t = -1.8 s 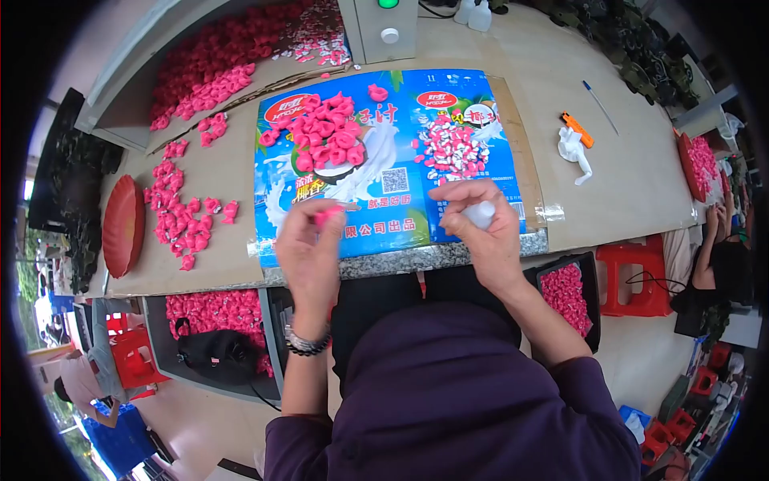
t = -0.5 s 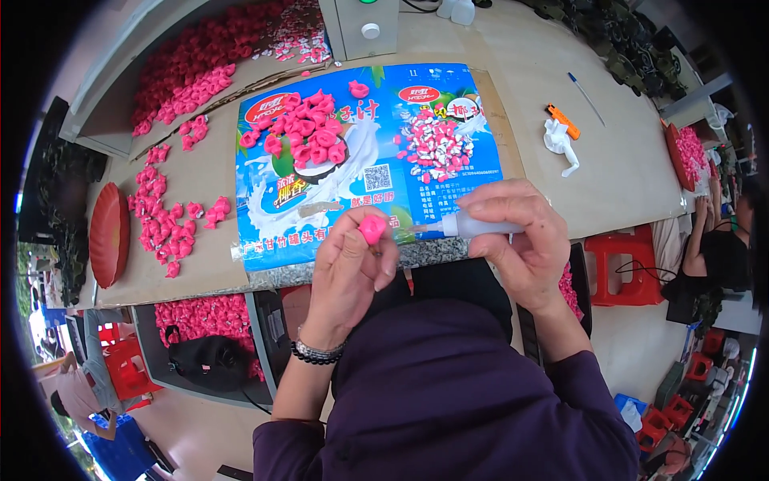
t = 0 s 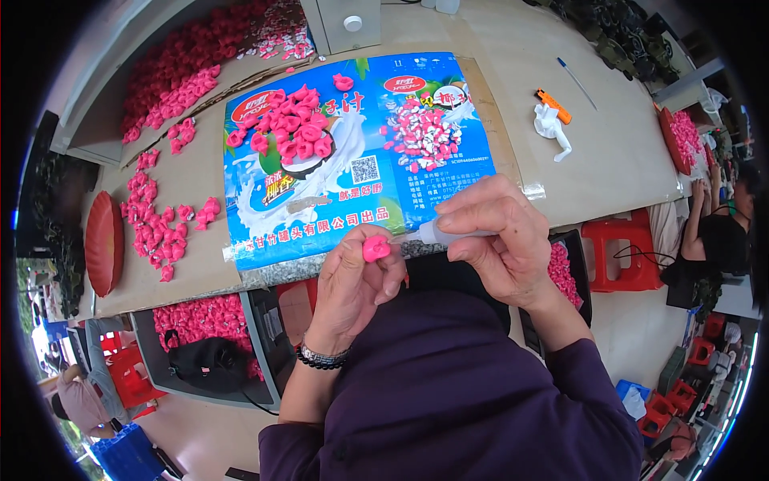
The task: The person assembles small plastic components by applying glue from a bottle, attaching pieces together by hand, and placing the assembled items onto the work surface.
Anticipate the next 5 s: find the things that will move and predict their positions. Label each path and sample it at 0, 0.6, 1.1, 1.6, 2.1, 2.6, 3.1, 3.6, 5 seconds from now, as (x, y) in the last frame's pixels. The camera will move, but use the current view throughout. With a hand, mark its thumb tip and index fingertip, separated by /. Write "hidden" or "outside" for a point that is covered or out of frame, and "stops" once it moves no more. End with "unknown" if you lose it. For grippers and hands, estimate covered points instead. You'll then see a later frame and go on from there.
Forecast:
white glue bottle: (454, 231) (453, 233) (458, 234) (460, 237) (488, 201) (463, 163) (450, 156) (449, 207) (442, 210)
pink plastic toy body: (376, 248) (374, 251) (374, 243) (372, 243) (366, 241) (383, 249) (386, 241) (377, 224) (394, 237)
left hand: (343, 235)/(389, 240) (344, 239)/(387, 243) (376, 253)/(370, 232) (384, 257)/(362, 237) (376, 254)/(358, 238) (382, 262)/(374, 246) (381, 250)/(380, 236) (375, 231)/(375, 213) (398, 240)/(399, 219)
right hand: (443, 258)/(452, 220) (442, 259)/(450, 225) (446, 255)/(457, 225) (446, 254)/(459, 229) (468, 225)/(490, 196) (450, 176)/(449, 160) (447, 158)/(437, 155) (412, 211)/(413, 203) (404, 239)/(422, 208)

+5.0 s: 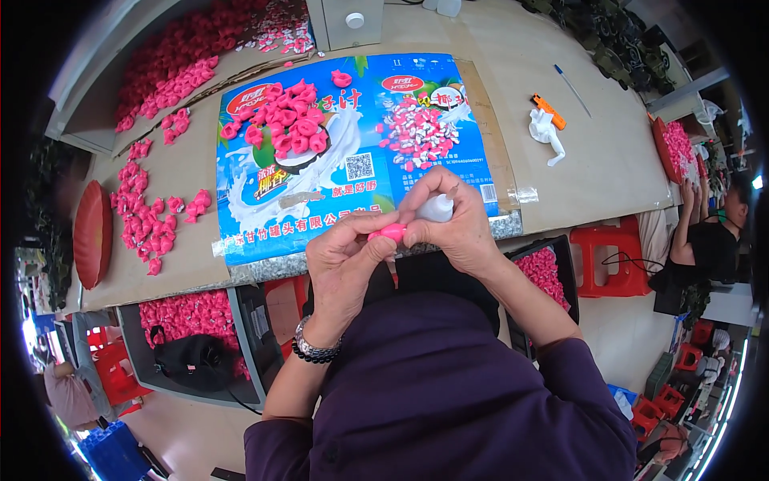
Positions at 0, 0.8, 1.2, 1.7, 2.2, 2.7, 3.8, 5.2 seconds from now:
white glue bottle: (436, 209) (433, 194) (441, 196) (464, 182) (458, 194) (432, 218) (443, 206) (441, 166)
pink plastic toy body: (389, 233) (251, 202) (216, 159) stops
pink plastic toy body: hidden hidden hidden (347, 147) (363, 222) (359, 247) (366, 225) (384, 242)
left hand: (391, 238)/(392, 217) (284, 205)/(280, 190) (293, 153)/(306, 132) (356, 163)/(352, 151) (341, 206)/(367, 220) (344, 211)/(361, 254) (361, 233)/(361, 216) (383, 251)/(378, 240)
right hand: (397, 237)/(416, 206) (394, 207)/(401, 190) (404, 205)/(412, 192) (445, 193)/(453, 161) (458, 201)/(463, 178) (434, 225)/(432, 206) (442, 214)/(448, 194) (430, 174)/(432, 163)

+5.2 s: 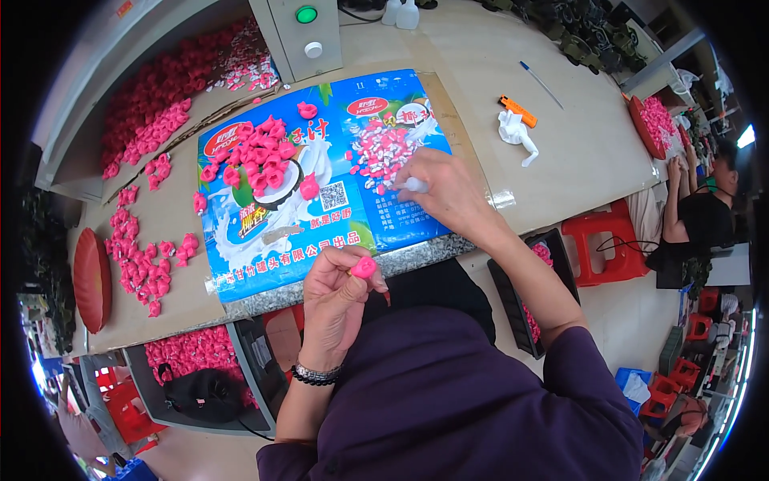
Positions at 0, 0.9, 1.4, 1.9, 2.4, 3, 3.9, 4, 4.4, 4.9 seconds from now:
white glue bottle: (413, 184) (424, 237) (417, 244) (418, 234) (416, 239) (411, 217) (428, 205) (431, 203) (433, 222) (413, 240)
pink plastic toy body: (363, 268) (362, 252) (369, 257) (375, 262) (373, 261) (240, 240) hidden hidden hidden hidden
pink plastic toy body: (309, 188) (309, 188) (309, 188) (309, 188) (309, 188) (309, 188) (300, 213) (309, 216) (340, 247) (345, 265)
left hand: (362, 277)/(357, 266) (357, 257)/(362, 244) (369, 259)/(371, 245) (374, 265)/(373, 246) (372, 266)/(368, 248) (248, 237)/(246, 226) (297, 226)/(296, 210) (313, 226)/(306, 211) (316, 244)/(351, 237) (315, 252)/(358, 256)
right hand: (404, 193)/(404, 182) (391, 246)/(391, 238) (387, 253)/(394, 245) (383, 263)/(393, 235) (382, 258)/(401, 230) (375, 234)/(379, 212) (411, 216)/(414, 182) (417, 216)/(416, 183) (430, 233)/(432, 212) (414, 244)/(410, 231)

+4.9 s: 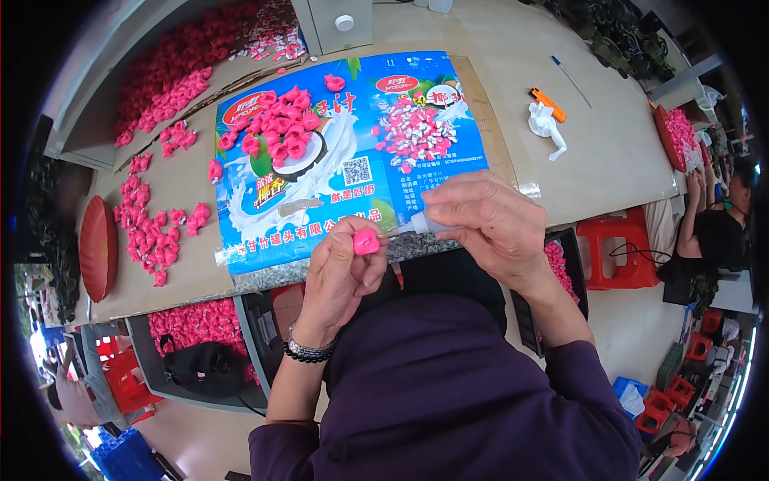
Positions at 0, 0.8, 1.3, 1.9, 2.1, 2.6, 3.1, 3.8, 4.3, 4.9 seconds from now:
white glue bottle: (440, 221) (445, 216) (444, 220) (493, 172) (503, 159) (441, 152) (438, 177) (458, 187) (446, 216) (442, 207)
pink plastic toy body: (365, 242) (362, 232) (362, 235) (358, 233) (371, 242) (386, 253) (382, 252) (376, 236) (385, 234) (394, 235)
left hand: (334, 227)/(379, 234) (363, 242)/(358, 221) (370, 252)/(353, 230) (368, 252)/(351, 231) (371, 257)/(362, 238) (384, 268)/(378, 250) (382, 268)/(377, 249) (377, 244)/(377, 229) (391, 241)/(385, 224) (397, 241)/(392, 222)
right hand: (440, 226)/(438, 211) (444, 227)/(444, 208) (443, 227)/(443, 210) (472, 189)/(484, 151) (469, 168)/(488, 150) (429, 164)/(429, 147) (440, 176)/(439, 168) (428, 197)/(430, 189) (402, 229)/(411, 222) (403, 230)/(419, 214)

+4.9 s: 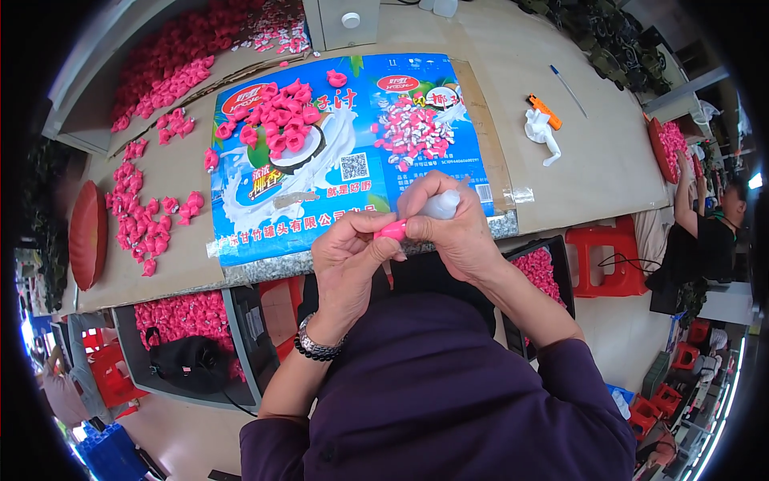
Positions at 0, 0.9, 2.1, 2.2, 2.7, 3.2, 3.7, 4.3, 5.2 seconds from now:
white glue bottle: (440, 206) (438, 196) (456, 198) (453, 199) (440, 201) (426, 214) (427, 213) (428, 217) (480, 167)
pink plastic toy body: (392, 231) (220, 197) (205, 190) stops
pink plastic toy body: hidden hidden (299, 205) (299, 206) (343, 225) (351, 237) (347, 232) stops
left hand: (393, 238)/(389, 218) (236, 199)/(230, 184) (299, 217)/(295, 188) (301, 218)/(298, 192) (325, 225)/(354, 211) (325, 231)/(364, 222) (331, 232)/(359, 218) (369, 251)/(337, 224) (363, 251)/(332, 227)
right hand: (400, 227)/(416, 212) (403, 202)/(407, 185) (419, 204)/(428, 187) (418, 206)/(427, 181) (437, 210)/(439, 180) (431, 220)/(427, 200) (432, 220)/(430, 199) (433, 221)/(432, 201) (460, 182)/(472, 154)

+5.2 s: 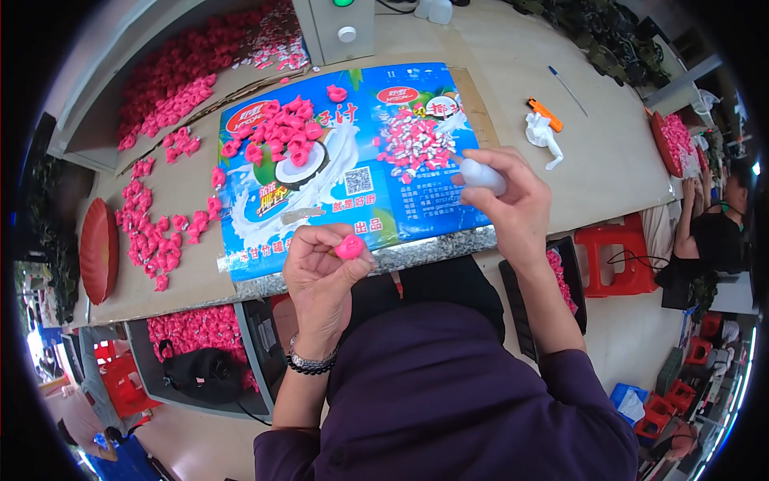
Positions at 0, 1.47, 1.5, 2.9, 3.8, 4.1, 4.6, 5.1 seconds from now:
white glue bottle: (482, 176) (442, 220) (441, 221) (428, 220) (417, 221) (436, 213) (448, 215) (455, 211)
pink plastic toy body: (350, 248) (371, 246) (371, 246) (386, 250) (359, 241) (184, 218) (170, 194) (170, 194)
pink plastic toy body: (231, 148) (231, 148) (231, 148) (231, 148) (231, 148) (231, 148) (232, 143) (232, 132)
left hand: (369, 264)/(338, 242) (369, 253)/(366, 236) (371, 253)/(367, 235) (385, 255)/(383, 238) (362, 242)/(357, 230) (192, 213)/(186, 202) (239, 150)/(228, 143) (236, 138)/(233, 142)
right hand: (462, 192)/(472, 163) (399, 232)/(403, 223) (399, 234)/(402, 226) (392, 250)/(399, 220) (388, 234)/(388, 203) (403, 224)/(403, 201) (415, 225)/(416, 207) (422, 220)/(424, 199)

